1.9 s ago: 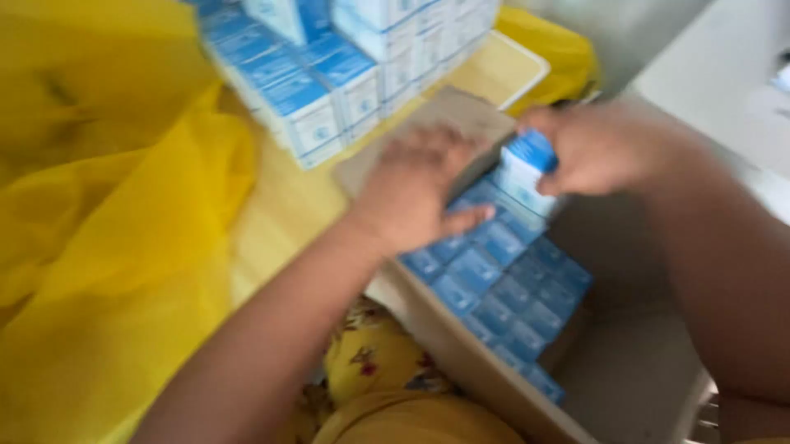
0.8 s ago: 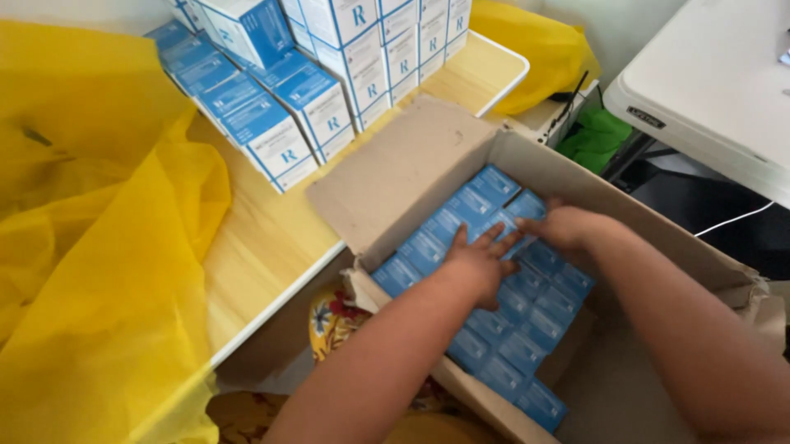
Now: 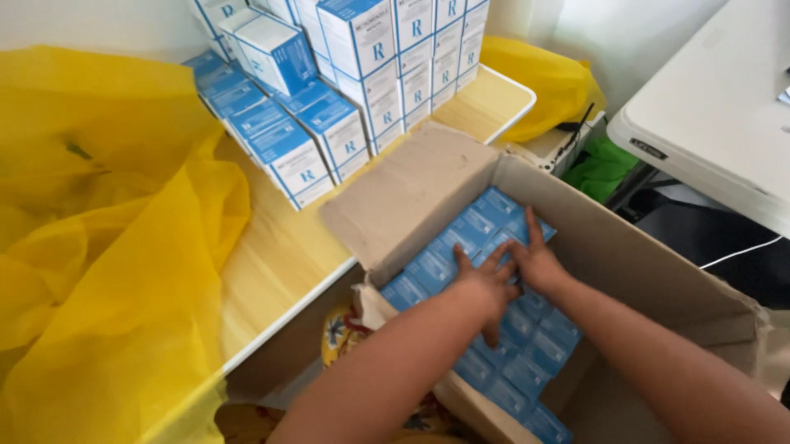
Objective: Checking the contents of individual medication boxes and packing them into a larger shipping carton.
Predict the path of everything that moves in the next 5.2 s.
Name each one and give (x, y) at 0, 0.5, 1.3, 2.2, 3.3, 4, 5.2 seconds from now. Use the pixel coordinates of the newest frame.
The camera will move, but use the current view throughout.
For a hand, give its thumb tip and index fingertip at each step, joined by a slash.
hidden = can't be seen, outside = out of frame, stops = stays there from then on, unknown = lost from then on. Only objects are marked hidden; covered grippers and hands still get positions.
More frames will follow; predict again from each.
blue and white medicine box: (294, 166) (294, 166) (273, 147) (236, 204) (209, 214) (196, 230) (198, 229)
left hand: (487, 347)/(519, 289) (486, 334)/(508, 282) (243, 211)/(223, 171) (231, 228)/(173, 179) (187, 262)/(104, 223) (179, 257)/(102, 233) (182, 254)/(103, 231)
right hand: (510, 242)/(531, 207) (496, 254)/(502, 217) (249, 208)/(227, 129) (161, 219)/(152, 159) (163, 241)/(145, 186) (160, 219)/(116, 210) (161, 252)/(93, 228)

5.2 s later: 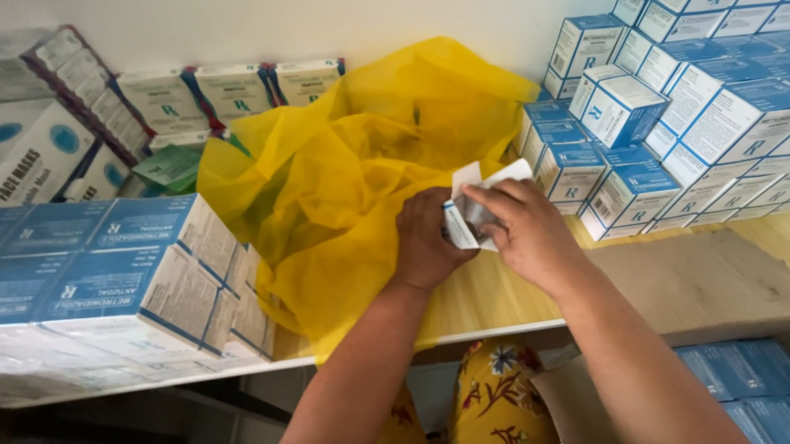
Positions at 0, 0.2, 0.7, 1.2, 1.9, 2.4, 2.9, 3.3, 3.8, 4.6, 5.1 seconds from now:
blue and white medicine box: (469, 222) (469, 223) (471, 226) (448, 201) (454, 200) (452, 201) (449, 204) (454, 205) (471, 210) (472, 215) (465, 215)
plastic-wrapped clear medicine bottle: hidden (486, 221) (496, 224) (517, 190) (482, 216) (473, 214) (463, 218) (473, 218) (537, 172) (517, 189) (501, 188)
left hand: (474, 237)/(448, 192) (481, 238)/(456, 188) (473, 253)/(491, 210) (468, 228)/(422, 177) (492, 247)/(455, 197) (484, 238)/(445, 195) (475, 231)/(437, 197) (486, 241)/(444, 193) (482, 241)/(455, 189) (470, 240)/(449, 196) (472, 246)/(446, 199)
right hand: (483, 230)/(461, 188) (485, 233)/(482, 204) (486, 240)/(488, 209) (558, 180)/(557, 154) (513, 200)/(505, 167) (515, 192)/(505, 162) (507, 207)/(499, 182) (497, 226)/(493, 194) (576, 161)/(575, 139) (537, 184)/(548, 155) (505, 199)/(515, 167)

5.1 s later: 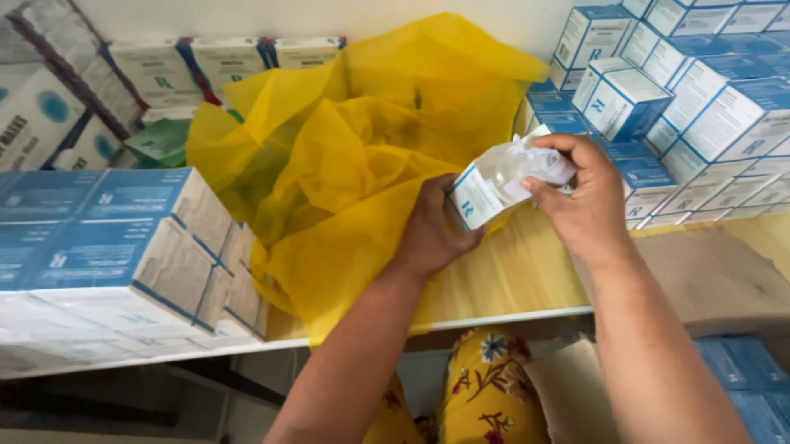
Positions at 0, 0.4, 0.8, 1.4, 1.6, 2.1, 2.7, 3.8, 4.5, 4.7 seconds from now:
blue and white medicine box: (478, 197) (477, 201) (483, 202) (481, 200) (481, 198) (484, 202) (486, 214) (465, 213) (459, 204) (464, 204)
plastic-wrapped clear medicine bottle: (518, 170) (518, 178) (517, 181) (504, 184) (505, 183) (506, 195) hidden hidden hidden hidden
left hand: (482, 230)/(459, 180) (486, 232)/(457, 182) (489, 235)/(461, 184) (489, 232)/(457, 183) (488, 233)/(458, 183) (489, 234)/(461, 184) (489, 238)/(468, 190) (459, 208)/(448, 191) (473, 227)/(439, 171) (481, 231)/(443, 173)
right hand: (522, 181)/(535, 148) (537, 167)/(548, 139) (543, 165)/(545, 144) (512, 180)/(525, 168) (508, 177)/(522, 165) (512, 197)/(519, 186) (516, 217)/(517, 184) (477, 201)/(473, 190) (454, 219)/(463, 192) (459, 214)/(465, 184)

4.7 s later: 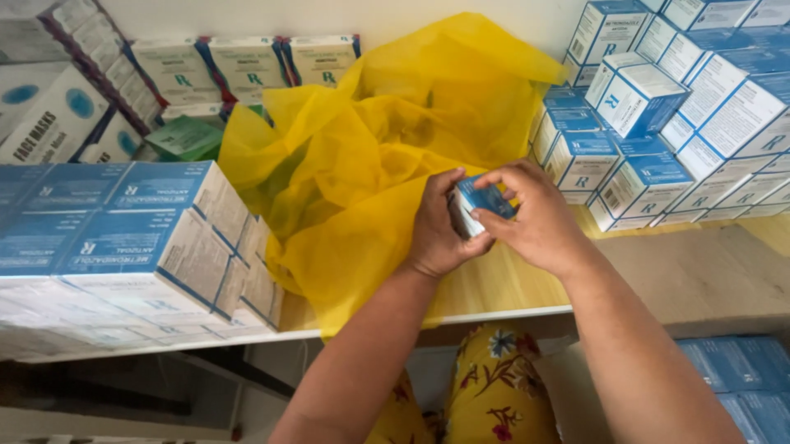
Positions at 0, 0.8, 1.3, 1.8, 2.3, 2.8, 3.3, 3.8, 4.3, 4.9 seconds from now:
blue and white medicine box: (480, 205) (502, 198) outside outside (700, 429) hidden hidden hidden hidden hidden
blue and white medicine box: (581, 163) (581, 163) (581, 163) (581, 163) (581, 163) (581, 163) (568, 181) (555, 200) (546, 213) (482, 208)
left hand: (496, 232)/(459, 174) (520, 221)/(501, 166) (662, 288)/(690, 249) outside/(634, 443) (678, 438)/(673, 427) (530, 208)/(529, 195) (491, 238)/(493, 228) (486, 236)/(485, 224) (496, 243)/(482, 200) (487, 236)/(467, 181)
right hand: (475, 214)/(481, 185) (484, 228)/(503, 162) outside outside outside/(724, 434) (565, 202)/(586, 168) (565, 206)/(576, 164) (544, 208)/(562, 173) (538, 228)/(563, 167) (481, 225)/(495, 165)

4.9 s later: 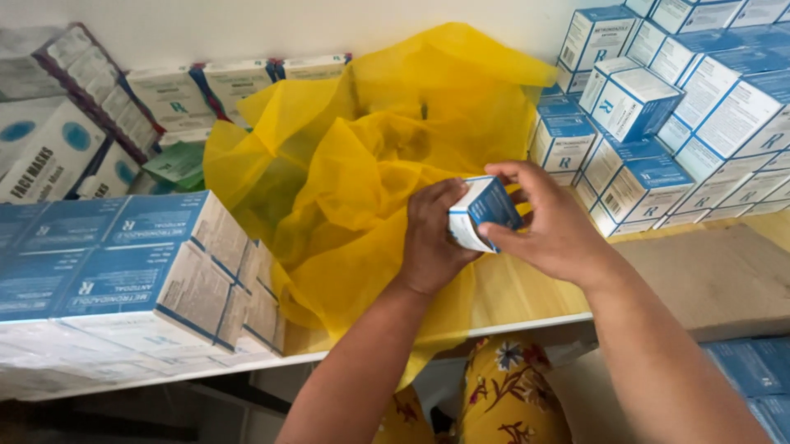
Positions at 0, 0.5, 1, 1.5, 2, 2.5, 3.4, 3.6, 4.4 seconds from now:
plastic-wrapped clear medicine bottle: hidden hidden hidden hidden (507, 206) (509, 207) (485, 210) (488, 212) hidden
left hand: (488, 242)/(465, 188) (481, 237)/(453, 188) (480, 231)/(451, 187) (485, 241)/(466, 194) (473, 234)/(453, 189) (477, 237)/(456, 193) (477, 232)/(448, 188) (480, 235)/(456, 192) (483, 241)/(461, 195)
right hand: (481, 232)/(492, 170) (523, 196)/(513, 160) (505, 225)/(503, 231) (496, 237)/(485, 206) (534, 215)/(529, 184) (513, 225)/(510, 196) (506, 231)/(482, 215) (527, 211)/(494, 185) (507, 213)/(485, 194)

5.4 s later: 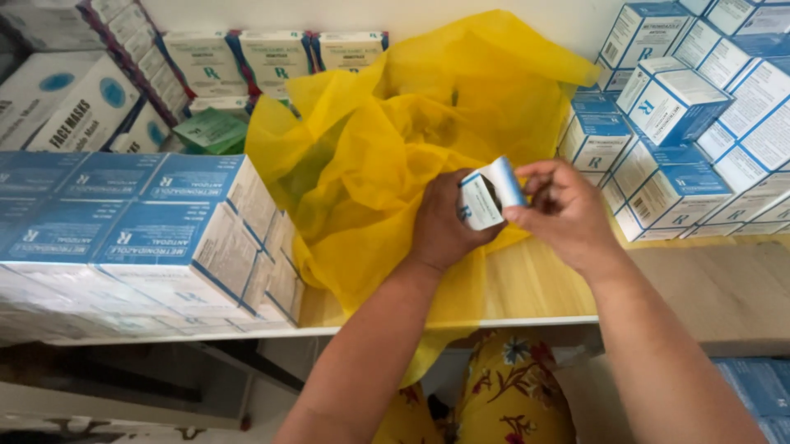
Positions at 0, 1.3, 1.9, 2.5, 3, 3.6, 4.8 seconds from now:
blue and white medicine box: (486, 197) (513, 173) outside outside hidden hidden hidden
blue and white medicine box: (678, 200) (678, 200) (678, 200) (678, 200) (683, 194) (540, 188) (503, 204)
left hand: (500, 218)/(475, 174) (527, 207)/(491, 145) (739, 292)/(741, 277) outside (622, 263)/(622, 247) (526, 246)/(508, 187) (517, 247)/(495, 184)
right hand: (509, 213)/(518, 178) (507, 196)/(524, 126) outside outside (633, 239)/(655, 208) (521, 215)/(554, 151) (518, 233)/(496, 201)

